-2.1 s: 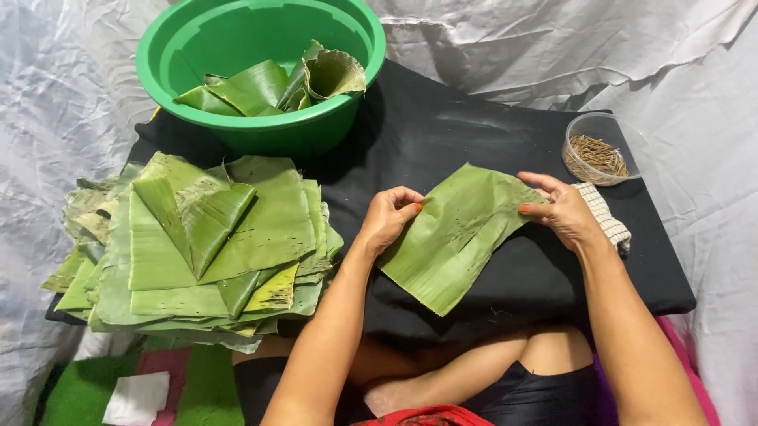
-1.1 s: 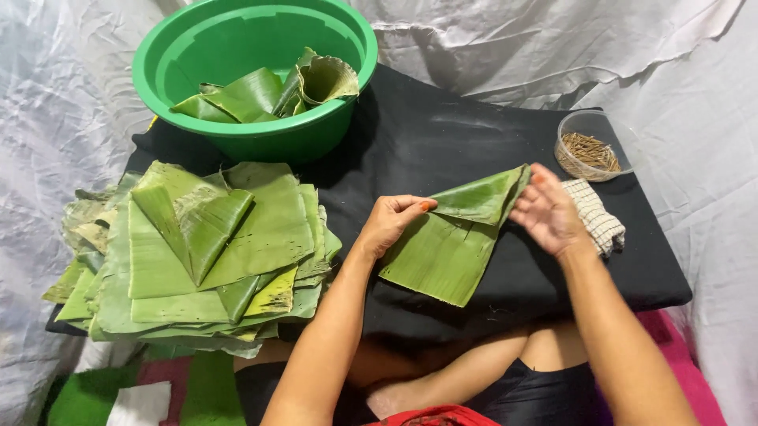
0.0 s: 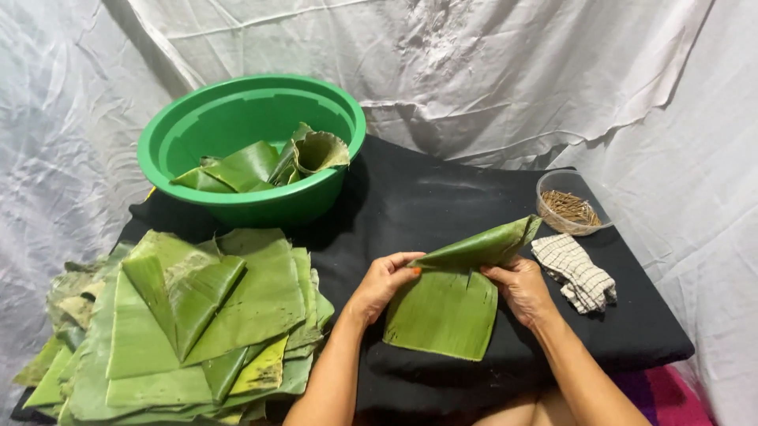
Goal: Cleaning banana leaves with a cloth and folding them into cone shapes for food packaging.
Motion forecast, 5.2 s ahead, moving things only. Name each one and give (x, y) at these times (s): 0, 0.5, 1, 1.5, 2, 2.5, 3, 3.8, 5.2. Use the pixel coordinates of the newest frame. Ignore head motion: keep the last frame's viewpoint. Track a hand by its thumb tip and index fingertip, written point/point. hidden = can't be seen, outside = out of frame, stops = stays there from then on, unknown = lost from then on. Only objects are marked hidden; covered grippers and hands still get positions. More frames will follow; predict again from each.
banana leaf piece (cone wrapper): (456, 284) (460, 285) (460, 285) (463, 290) (463, 291) (461, 286) (459, 290) (456, 291) (411, 246)
left hand: (417, 273)/(425, 255) (422, 273)/(428, 252) (409, 272)/(425, 256) (405, 276)/(425, 262) (415, 264)/(422, 259) (412, 277)/(418, 261) (409, 282)/(426, 268) (431, 297)/(437, 279) (414, 259)/(392, 227)
right hand: (482, 271)/(485, 256) (490, 273)/(487, 263) (498, 259)/(478, 248) (495, 277)/(480, 267) (501, 276)/(494, 271) (544, 244)/(493, 252) (501, 289)/(491, 275) (496, 263)/(497, 237) (429, 284)/(437, 270)

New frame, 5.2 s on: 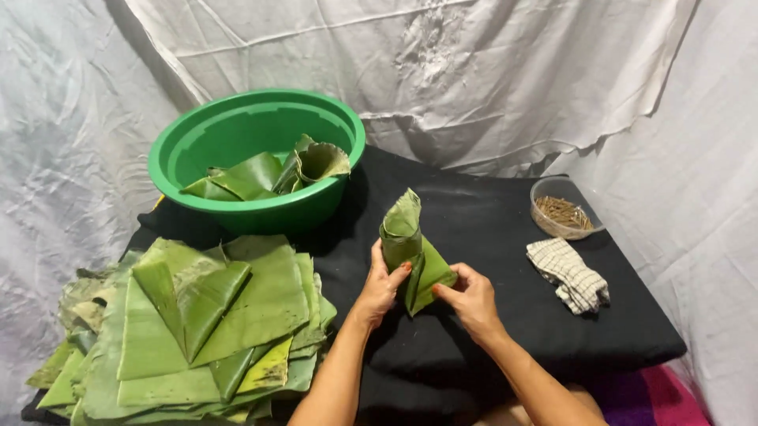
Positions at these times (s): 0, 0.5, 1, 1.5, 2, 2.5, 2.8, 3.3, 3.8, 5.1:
banana leaf piece (cone wrapper): (410, 252) (402, 248) (399, 251) (411, 255) (409, 257) (411, 251) (419, 257) (416, 261) (451, 240) (528, 207)
left hand: (413, 265)/(390, 234) (420, 263)/(380, 233) (418, 263)/(355, 224) (408, 258)/(411, 263) (423, 272)/(418, 269) (419, 265)/(409, 250) (425, 276)/(404, 263) (425, 274)/(411, 253) (455, 252)/(435, 217) (526, 211)/(524, 197)
right hand: (429, 289)/(435, 275) (413, 296)/(434, 251) (439, 281)/(432, 255) (457, 281)/(434, 275) (449, 291)/(427, 289) (453, 283)/(455, 266) (457, 278)/(460, 263) (462, 279)/(464, 267) (499, 264)/(500, 255) (576, 223)/(573, 219)

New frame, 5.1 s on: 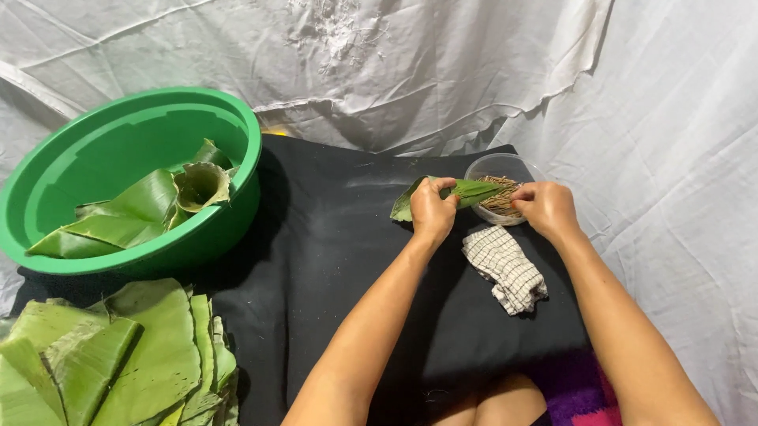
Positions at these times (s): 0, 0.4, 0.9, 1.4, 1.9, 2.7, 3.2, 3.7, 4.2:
banana leaf piece (cone wrapper): (459, 194) (457, 195) (456, 195) (458, 197) (434, 198) (390, 224) (364, 231) (359, 225) (353, 232)
small wooden toothpick: hidden hidden hidden (500, 195) (469, 212) (410, 244) (390, 242) (388, 242) (382, 242)
left hand: (457, 199)/(455, 183) (455, 201)/(453, 185) (454, 202)/(454, 186) (456, 205)/(459, 190) (452, 213)/(460, 202) (394, 234)/(396, 214) (378, 246)/(382, 224) (378, 251)/(389, 237) (368, 251)/(368, 226)
right hand: (515, 206)/(512, 201) (503, 217)/(502, 215) (513, 204)/(510, 204) (510, 195)/(506, 190) (475, 214)/(469, 207) (417, 241)/(421, 230) (395, 244)/(396, 238) (393, 248)/(393, 245) (388, 255)/(389, 247)

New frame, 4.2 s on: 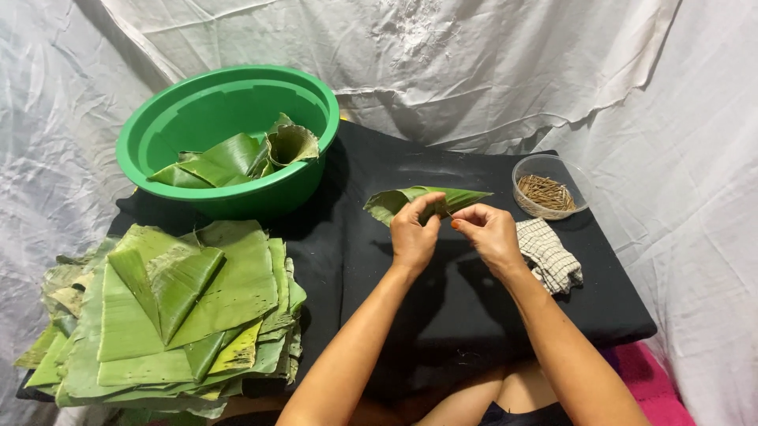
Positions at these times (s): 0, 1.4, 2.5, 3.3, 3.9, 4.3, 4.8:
banana leaf piece (cone wrapper): (429, 199) (420, 216) (390, 224) (371, 219) (372, 235) (343, 206) (275, 159)
small wooden toothpick: (449, 214) (434, 225) (406, 239) (388, 230) hidden hidden hidden
left hand: (439, 218)/(445, 194) (429, 229)/(428, 194) (382, 222)/(373, 211) (380, 222)/(371, 201) (377, 247)/(372, 219) (297, 234)/(298, 218) (226, 162)/(228, 158)
right hand: (453, 226)/(454, 219) (449, 222)/(465, 205) (432, 263)/(433, 244) (397, 277)/(400, 260) (408, 221)/(410, 210) (381, 201)/(388, 197) (321, 166)/(328, 161)

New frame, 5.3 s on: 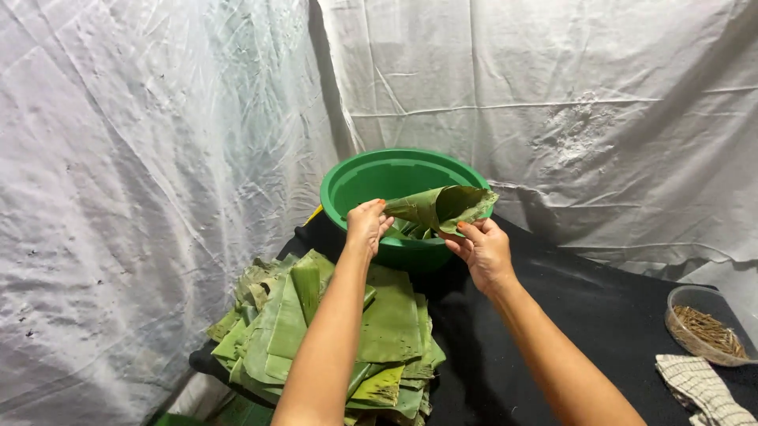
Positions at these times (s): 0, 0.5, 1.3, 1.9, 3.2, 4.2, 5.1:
banana leaf piece (cone wrapper): (441, 208) (427, 218) (423, 220) (416, 223) stops
banana leaf piece with ragged end: (313, 288) (313, 288) (313, 288) (313, 288) (335, 303) (353, 288) (350, 299)
left hand: (383, 201)/(380, 200) (419, 213)/(420, 204) (392, 232)/(412, 216) (356, 245)/(356, 229) (316, 325)/(305, 305) (333, 318)/(331, 315) (282, 313)/(270, 292)
right hand: (457, 222)/(465, 221) (431, 235)/(436, 236) (443, 291)/(442, 278) (409, 288)/(405, 276) (383, 323)/(382, 304) (385, 303)/(397, 290) (419, 316)/(421, 299)

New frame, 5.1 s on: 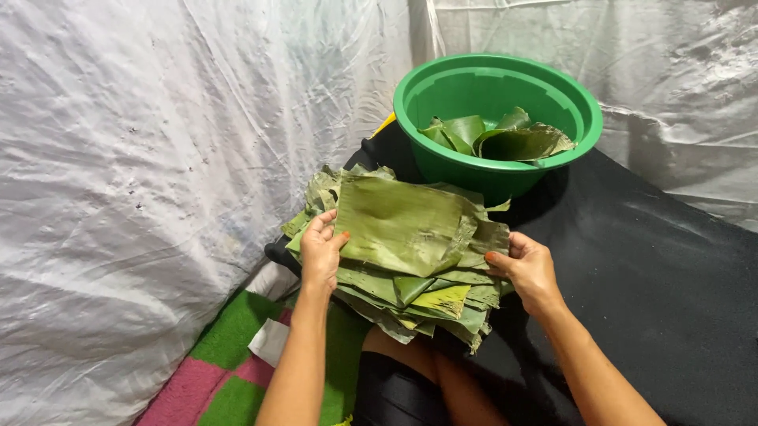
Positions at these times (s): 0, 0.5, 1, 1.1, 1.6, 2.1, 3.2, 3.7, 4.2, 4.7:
banana leaf piece with ragged end: (417, 228) (486, 252) (630, 295) (648, 306) (653, 321) (659, 319) (662, 316) (647, 323) (640, 321) (648, 316)
white checked cloth: outside outside outside outside outside outside (614, 287) (696, 311) (695, 316) (608, 290)
left hand: (347, 233)/(336, 211) (403, 261)/(422, 228) (533, 285)/(554, 260) (543, 290)/(568, 266) (558, 301)/(571, 278) (568, 301)/(582, 274) (552, 305)/(574, 278) (552, 306)/(570, 278) (548, 303)/(563, 275) (547, 303)/(564, 276)
right hand: (488, 256)/(493, 239) (572, 286)/(582, 264) (731, 349)/(748, 330) (749, 359)/outside outside outside (590, 312)/(585, 290) (658, 331)/(658, 313) (659, 335)/(655, 317) (576, 310)/(569, 292)

